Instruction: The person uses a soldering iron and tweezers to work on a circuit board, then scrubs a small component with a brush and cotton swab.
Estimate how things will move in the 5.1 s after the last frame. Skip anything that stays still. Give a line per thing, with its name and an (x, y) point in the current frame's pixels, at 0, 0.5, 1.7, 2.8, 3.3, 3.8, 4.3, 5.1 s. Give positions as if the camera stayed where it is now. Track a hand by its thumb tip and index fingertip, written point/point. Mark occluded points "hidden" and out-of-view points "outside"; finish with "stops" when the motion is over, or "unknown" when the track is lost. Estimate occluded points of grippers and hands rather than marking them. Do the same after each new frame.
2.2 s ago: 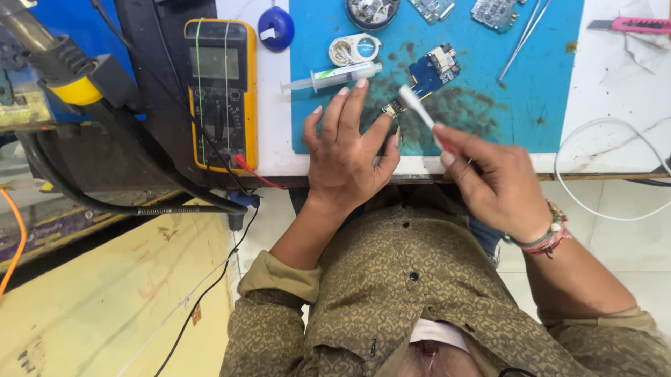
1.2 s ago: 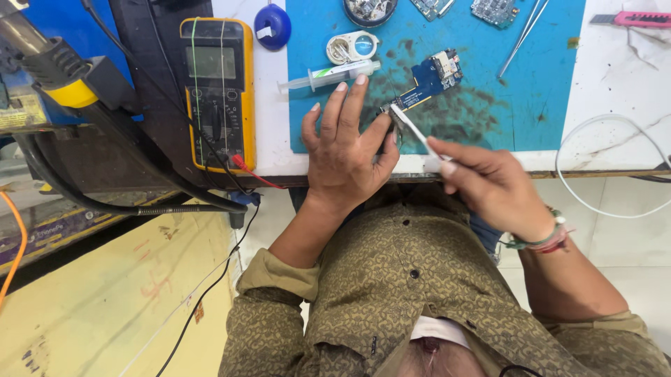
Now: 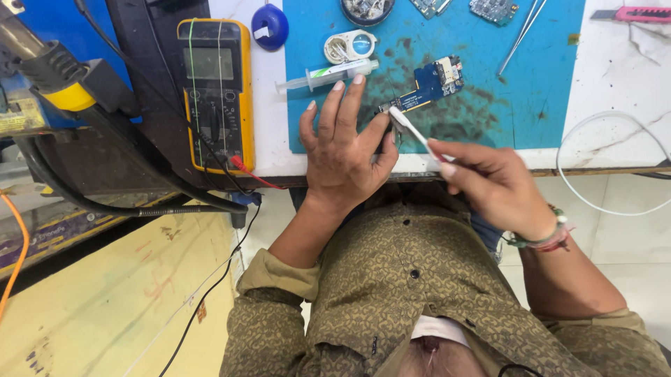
white and pink toothbrush: (432, 151) (427, 130) (413, 125) (416, 141) (418, 138) (420, 134) (417, 130) (415, 127)
right hand: (448, 169)/(435, 141) (438, 172)/(427, 143) (433, 170)/(423, 137) (433, 176)/(421, 146) (432, 171)/(422, 142) (439, 163)/(423, 138) (434, 161)/(419, 136) (432, 159)/(420, 131)

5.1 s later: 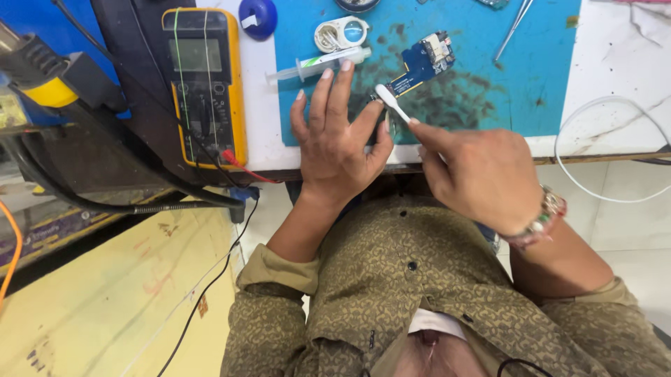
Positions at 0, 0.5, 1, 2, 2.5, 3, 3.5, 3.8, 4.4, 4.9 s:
white and pink toothbrush: (406, 118) (482, 97) (462, 49) (391, 107) (392, 108) (421, 109) (406, 108) (401, 102) (399, 109) (400, 109)
blue circuit board: (417, 68) (418, 73) (421, 73) (419, 73) (418, 75) (426, 80) stops
left hand: (382, 123)/(373, 104) (385, 123)/(373, 95) (393, 125)/(383, 109) (391, 127)/(382, 113) (390, 129)/(383, 115) (393, 128)/(383, 118) (393, 129)/(388, 115) stops
right hand: (424, 151)/(411, 123) (482, 115)/(495, 98) (470, 72)/(465, 53) (404, 126)/(396, 112) (404, 125)/(398, 110) (430, 121)/(428, 112) (415, 122)/(408, 108) stops

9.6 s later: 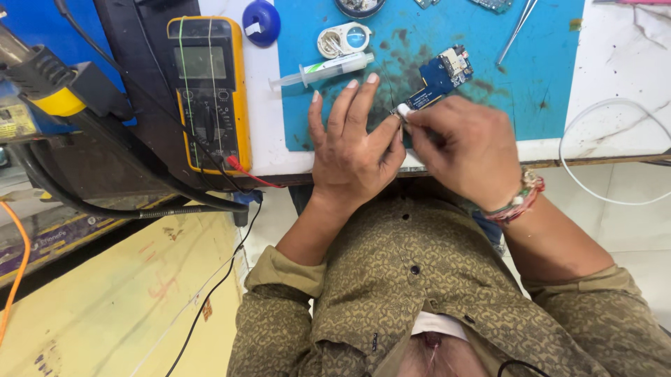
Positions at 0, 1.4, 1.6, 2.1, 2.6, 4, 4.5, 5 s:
white and pink toothbrush: (405, 111) (412, 102) (419, 98) (418, 98) (419, 97) (582, 37) (641, 37) (641, 37)
metal tweezers: (519, 27) (519, 27) (519, 27) (519, 27) (519, 27) (519, 27) (520, 23) (547, 38)
left hand: (399, 129)/(394, 118) (397, 129)/(392, 119) (398, 130)/(393, 119) (397, 129)/(392, 119) (396, 130)/(391, 120) (394, 131)/(391, 117) (391, 286)/(385, 261) outside
right hand: (417, 125)/(418, 118) (415, 127)/(416, 116) (418, 122)/(418, 112) (417, 122)/(418, 113) (416, 120)/(419, 112) (507, 53)/(522, 49) (524, 56)/(525, 64) (551, 46)/(556, 43)

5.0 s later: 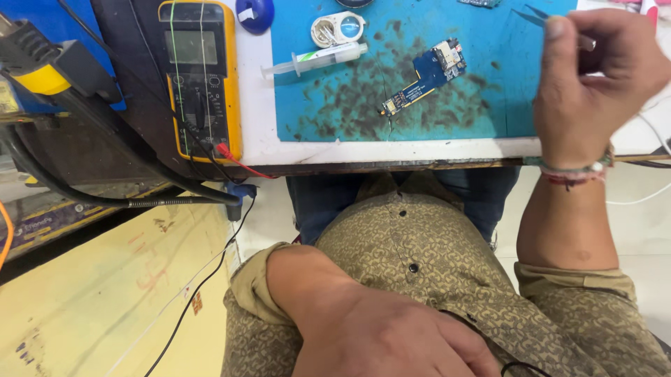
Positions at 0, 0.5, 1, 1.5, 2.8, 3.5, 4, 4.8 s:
metal tweezers: (561, 28) (481, 40) (475, 68) (488, 107) (465, 74) (471, 69) (478, 77) (462, 86)
black and yellow hot air gun: (25, 52) (25, 52) (26, 50) outside (262, 18) outside outside outside
left hand: outside outside (132, 151)/(112, 152) (130, 142)/(110, 136) outside outside outside outside
right hand: (565, 38)/(570, 34) (466, 79)/(466, 54) (442, 95)/(458, 58) (465, 95)/(461, 93) (435, 96)/(449, 62) (442, 86)/(457, 62) (450, 75)/(460, 54) (438, 74)/(444, 72)

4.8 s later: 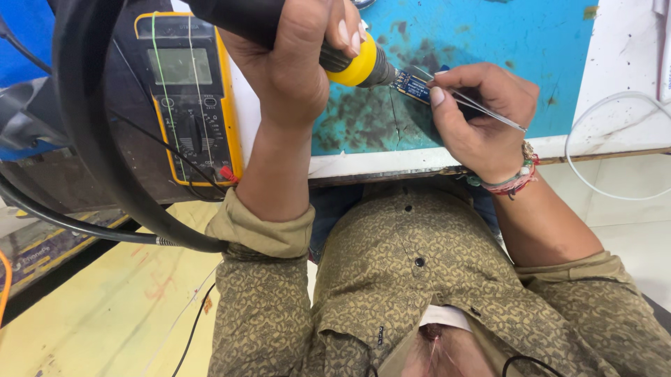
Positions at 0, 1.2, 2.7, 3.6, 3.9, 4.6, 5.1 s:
right hand: (438, 86)/(444, 83) (435, 83)/(441, 82) (430, 86)/(436, 84) (426, 92)/(433, 88) (426, 92)/(432, 88) unknown

